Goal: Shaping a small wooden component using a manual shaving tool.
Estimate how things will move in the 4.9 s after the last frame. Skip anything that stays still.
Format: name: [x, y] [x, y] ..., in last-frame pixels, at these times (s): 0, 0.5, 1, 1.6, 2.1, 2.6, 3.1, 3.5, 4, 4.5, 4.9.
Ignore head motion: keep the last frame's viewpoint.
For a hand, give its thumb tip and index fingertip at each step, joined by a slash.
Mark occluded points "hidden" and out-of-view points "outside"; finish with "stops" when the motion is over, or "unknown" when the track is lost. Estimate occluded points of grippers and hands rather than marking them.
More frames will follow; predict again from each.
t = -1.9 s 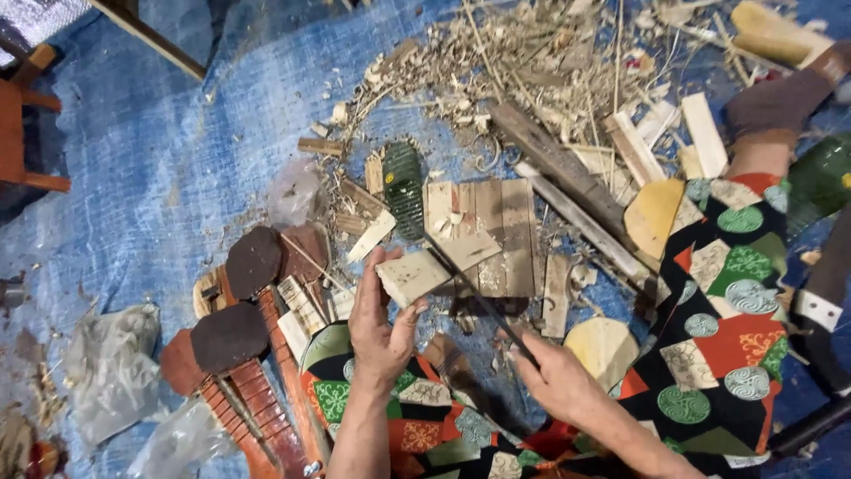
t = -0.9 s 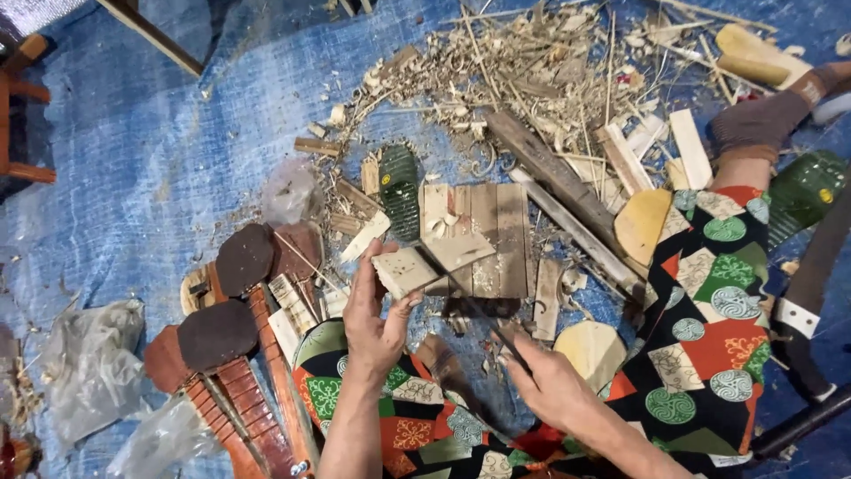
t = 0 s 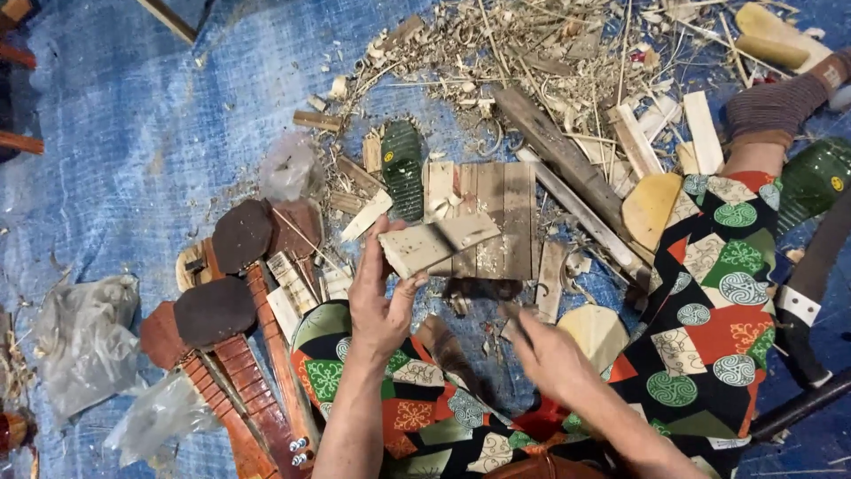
pale flat wooden slat: [437, 241] [432, 239] [432, 238] [435, 233] [435, 230] [436, 229] [438, 229] [437, 230] [441, 223] [436, 222] [426, 231]
curved machete with long wooden handle: [519, 326] [511, 338] [514, 313] [515, 327] [519, 311] [525, 301] [519, 324] [526, 302] [535, 295] [531, 295] [549, 308]
left hand: [419, 273]/[380, 220] [412, 264]/[369, 213] [415, 264]/[372, 212] [414, 259]/[369, 207] [415, 258]/[370, 205] [415, 253]/[372, 199] [415, 250]/[372, 198] [415, 246]/[376, 196] [413, 239]/[376, 186] [407, 234]/[369, 183] [405, 237]/[362, 192]
right hand: [511, 343]/[504, 327] [503, 348]/[493, 328] [513, 327]/[498, 308] [509, 331]/[503, 313] [512, 330]/[504, 305] [514, 320]/[508, 300] [512, 324]/[510, 307] [522, 313]/[510, 299] [526, 301]/[512, 292] [521, 303]/[511, 292] [531, 307]/[520, 290]

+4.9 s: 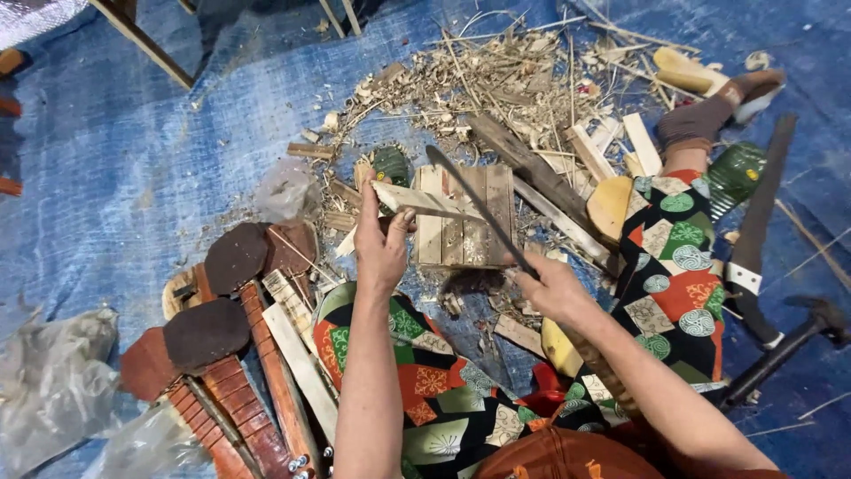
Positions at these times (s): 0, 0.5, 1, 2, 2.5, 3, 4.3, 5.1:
pale flat wooden slat: [425, 204] [428, 200] [416, 185] [429, 168] [454, 208] [461, 198] [467, 180] [457, 180]
curved machete with long wooden handle: [533, 275] [612, 311] [589, 382] [565, 282] [564, 285] [537, 270] [508, 274] [516, 277]
left hand: [408, 209]/[368, 172] [416, 188]/[376, 155] [410, 171]/[363, 140] [409, 165]/[368, 130] [439, 208]/[399, 176] [436, 186]/[419, 161] [419, 164]/[428, 172] [415, 163]/[425, 170]
right hand: [518, 276]/[506, 263] [610, 313]/[605, 282] [593, 394]/[581, 349] [566, 286]/[554, 268] [569, 288]/[555, 271] [535, 271]/[523, 257] [509, 270]/[496, 255] [510, 265]/[502, 258]

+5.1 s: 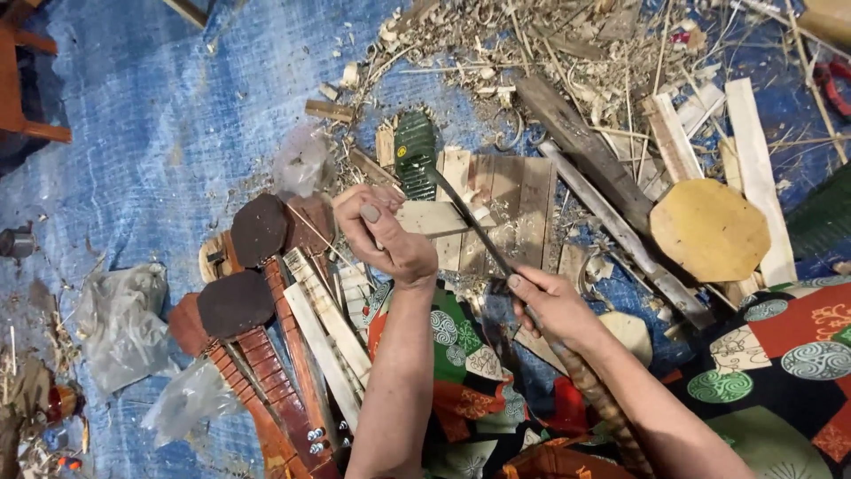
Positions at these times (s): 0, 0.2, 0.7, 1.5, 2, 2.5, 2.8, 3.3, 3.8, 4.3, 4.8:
pale flat wooden slat: [423, 218] [421, 217] [424, 217] [421, 218] [420, 221] [417, 222] [406, 220] [411, 214] [409, 206] [423, 226] [416, 234]
curved machete with long wooden handle: [523, 290] [521, 289] [521, 289] [511, 306] [522, 296] [520, 295] [533, 293] [560, 285] [556, 283] [542, 299] [512, 317]
left hand: [366, 203]/[385, 206] [364, 203]/[385, 204] [356, 202]/[377, 206] [351, 203]/[371, 207] [348, 203]/[368, 209] [344, 201]/[365, 204] [332, 197]/[345, 192] [323, 205]/[344, 180] [312, 194]/[328, 187] [340, 212]/[360, 211] [308, 228]/[354, 234]
right hand: [515, 279]/[511, 263] [513, 282]/[506, 262] [510, 281]/[506, 265] [502, 301]/[496, 278] [511, 291]/[510, 273] [509, 288]/[510, 273] [519, 282]/[514, 262] [551, 277]/[541, 253] [543, 279]/[541, 260] [533, 282]/[525, 272] [498, 306]/[490, 293]

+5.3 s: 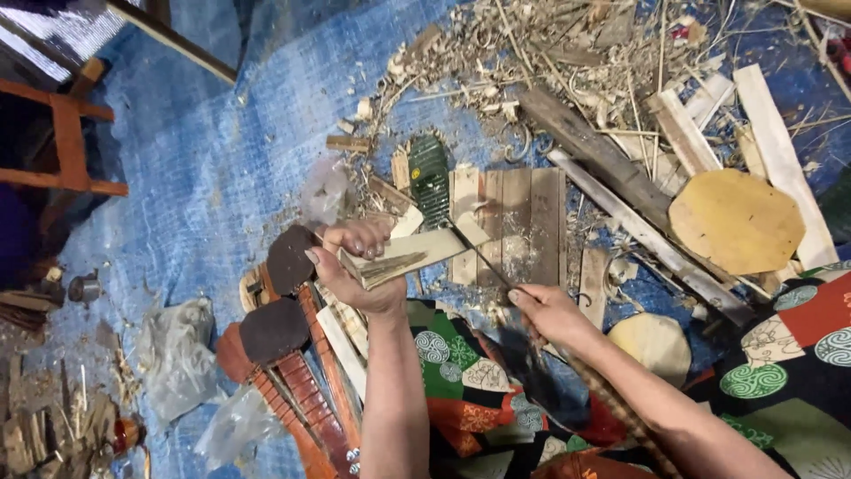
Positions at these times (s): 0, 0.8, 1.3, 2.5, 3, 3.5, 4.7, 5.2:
pale flat wooden slat: [414, 253] [407, 258] [444, 264] [428, 261] [423, 251] [449, 272] [653, 191] [512, 236]
curved machete with long wooden handle: [531, 311] [580, 286] [595, 296] [598, 297] [585, 280] [595, 305] stops
left hand: [308, 251]/[353, 256] [283, 262]/[331, 262] [264, 262]/[306, 270] [388, 239]/[373, 214] [410, 233]/[398, 217] [474, 265]/[458, 249] [540, 255]/[505, 208] [463, 243]/[475, 240]
right hand: [516, 298]/[511, 290] [552, 273]/[560, 254] [601, 230]/[596, 219] [583, 262]/[585, 242] [567, 276]/[575, 253] [530, 289]/[546, 249] [680, 198]/[659, 198] [578, 252]/[577, 246]

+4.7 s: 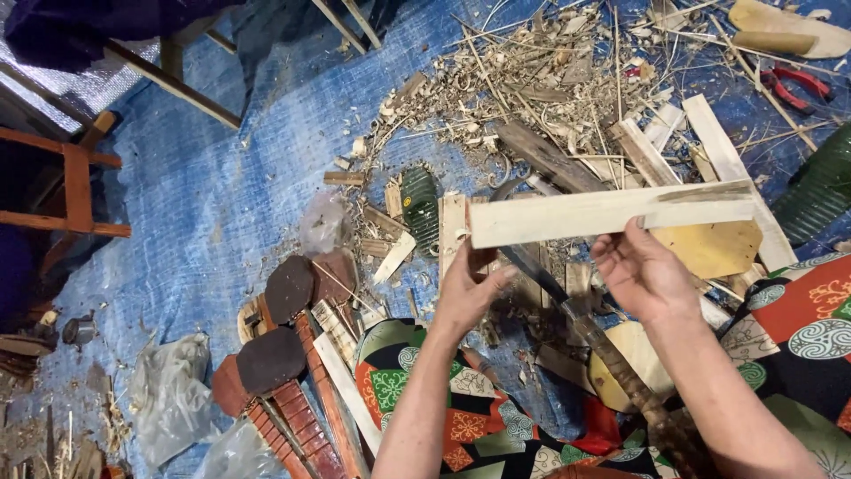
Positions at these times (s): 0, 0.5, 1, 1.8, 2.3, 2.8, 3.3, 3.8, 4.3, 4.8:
pale flat wooden slat: [612, 212] [493, 257] [394, 283] [422, 269] [448, 280] [454, 280] [478, 294] [453, 290] [407, 291] [410, 288]
curved machete with long wooden handle: [586, 326] [586, 326] [567, 325] [522, 365] [499, 378] [508, 372] [523, 399] [541, 369] [559, 359] [564, 351]
left hand: [515, 268]/[485, 231] [446, 261]/[457, 259] [338, 277]/[340, 252] [436, 265]/[408, 241] [475, 278]/[422, 248] [483, 272]/[441, 241] [508, 276]/[473, 273] [480, 281]/[444, 259] [373, 297]/[382, 287] [362, 291]/[380, 287]
right hand: [637, 219]/[621, 220] [557, 273]/[556, 268] [549, 292]/[548, 280] [534, 323]/[507, 295] [502, 359]/[465, 279] [514, 341]/[480, 275] [537, 385]/[501, 310] [546, 352]/[515, 282] [529, 341]/[522, 319] [538, 327]/[531, 314]

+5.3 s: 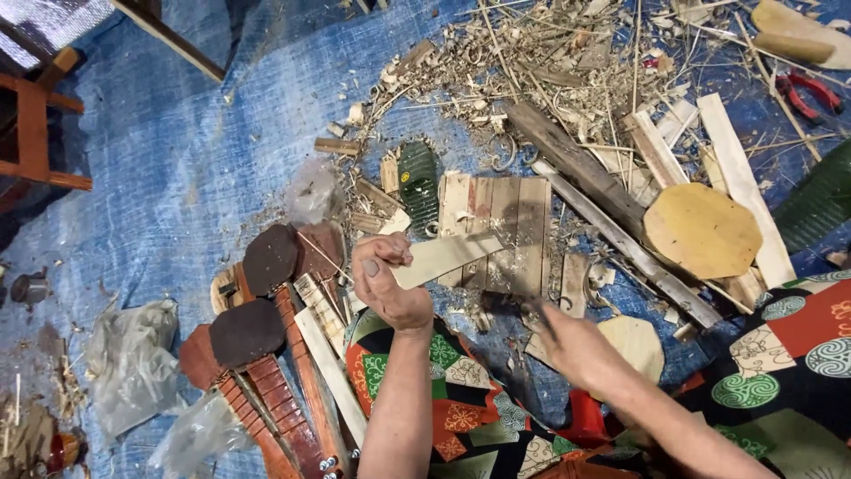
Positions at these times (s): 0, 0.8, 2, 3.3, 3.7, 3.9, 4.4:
pale flat wooden slat: [439, 257] [426, 245] [402, 243] [401, 222] [394, 220] [390, 215] [402, 218]
curved machete with long wooden handle: [556, 339] [577, 293] [566, 303] [578, 304] stops
left hand: [370, 261]/[395, 256] [393, 220]/[354, 200] [348, 199]/[348, 193] [386, 196]/[384, 191] [382, 199]/[382, 196] [391, 200]/[386, 192] [410, 203]/[394, 184]
right hand: [542, 332]/[533, 292] [546, 279]/[563, 273] [511, 313]/[505, 297] [541, 284]/[549, 264] [553, 273]/[547, 268] [555, 284]/[551, 282] [551, 283]/[551, 277]

